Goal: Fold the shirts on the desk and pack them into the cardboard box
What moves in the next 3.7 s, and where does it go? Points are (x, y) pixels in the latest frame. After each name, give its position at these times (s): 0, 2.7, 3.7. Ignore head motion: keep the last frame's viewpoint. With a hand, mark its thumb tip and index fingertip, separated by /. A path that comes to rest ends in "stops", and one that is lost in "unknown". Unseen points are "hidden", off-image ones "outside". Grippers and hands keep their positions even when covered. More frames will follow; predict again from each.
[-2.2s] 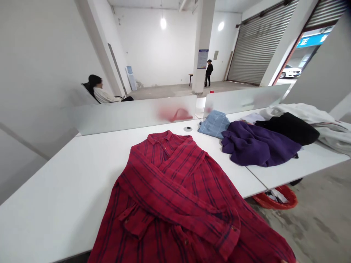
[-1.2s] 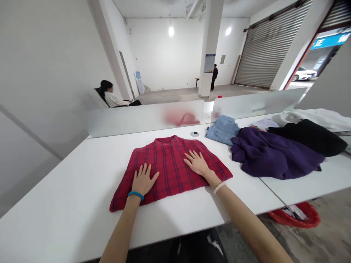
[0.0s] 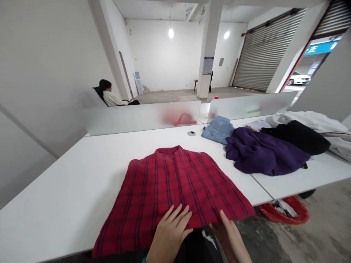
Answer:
red plaid shirt: (170, 196) outside outside
left hand: (192, 229)/(193, 212) outside unknown

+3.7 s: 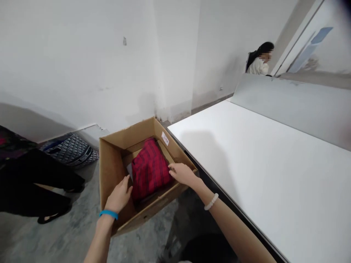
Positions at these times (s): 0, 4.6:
left hand: (134, 185)/(133, 176) (260, 197)/(257, 187)
right hand: (171, 173)/(168, 169) outside

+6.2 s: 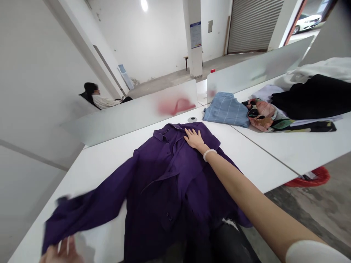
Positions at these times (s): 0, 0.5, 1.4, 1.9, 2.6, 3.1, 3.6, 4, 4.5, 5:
purple button-up shirt: (173, 183) (173, 185) (173, 185) (182, 179) (174, 180) (173, 172) (173, 168) (174, 169) stops
right hand: (185, 136)/(186, 129) (161, 186)/(153, 171) (207, 142)/(196, 137) (248, 152)/(234, 143) (173, 132)/(175, 129) (167, 128)/(165, 125) (169, 130)/(166, 129) (167, 132)/(165, 131) (167, 132)/(163, 130) (170, 132)/(164, 130)

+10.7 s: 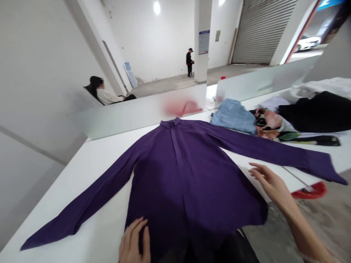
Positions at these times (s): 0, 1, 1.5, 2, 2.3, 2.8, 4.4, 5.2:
left hand: (153, 223)/(152, 214) (191, 206)/(184, 190) (233, 203)/(223, 183) (192, 207)/(194, 193) (99, 227)/(99, 215) (62, 221)/(50, 220) (33, 230)/(31, 225) (74, 203)/(70, 197)
right hand: (251, 172)/(246, 166) (298, 192)/(292, 189) (284, 156)/(281, 148) unknown

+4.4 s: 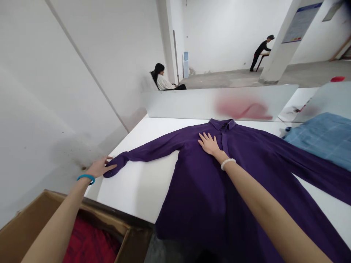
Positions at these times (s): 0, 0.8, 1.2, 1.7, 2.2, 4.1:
purple button-up shirt: (228, 183) (227, 186) (221, 184) stops
left hand: (112, 163)/(111, 160) (133, 159)/(131, 153) (180, 141)/(179, 138) (179, 138)/(177, 133) (179, 181)/(178, 165) (165, 183)/(175, 180)
right hand: (199, 141)/(200, 135) (201, 140)/(202, 135) (201, 141)/(200, 138) (198, 141)/(202, 134) (199, 140)/(202, 134) outside

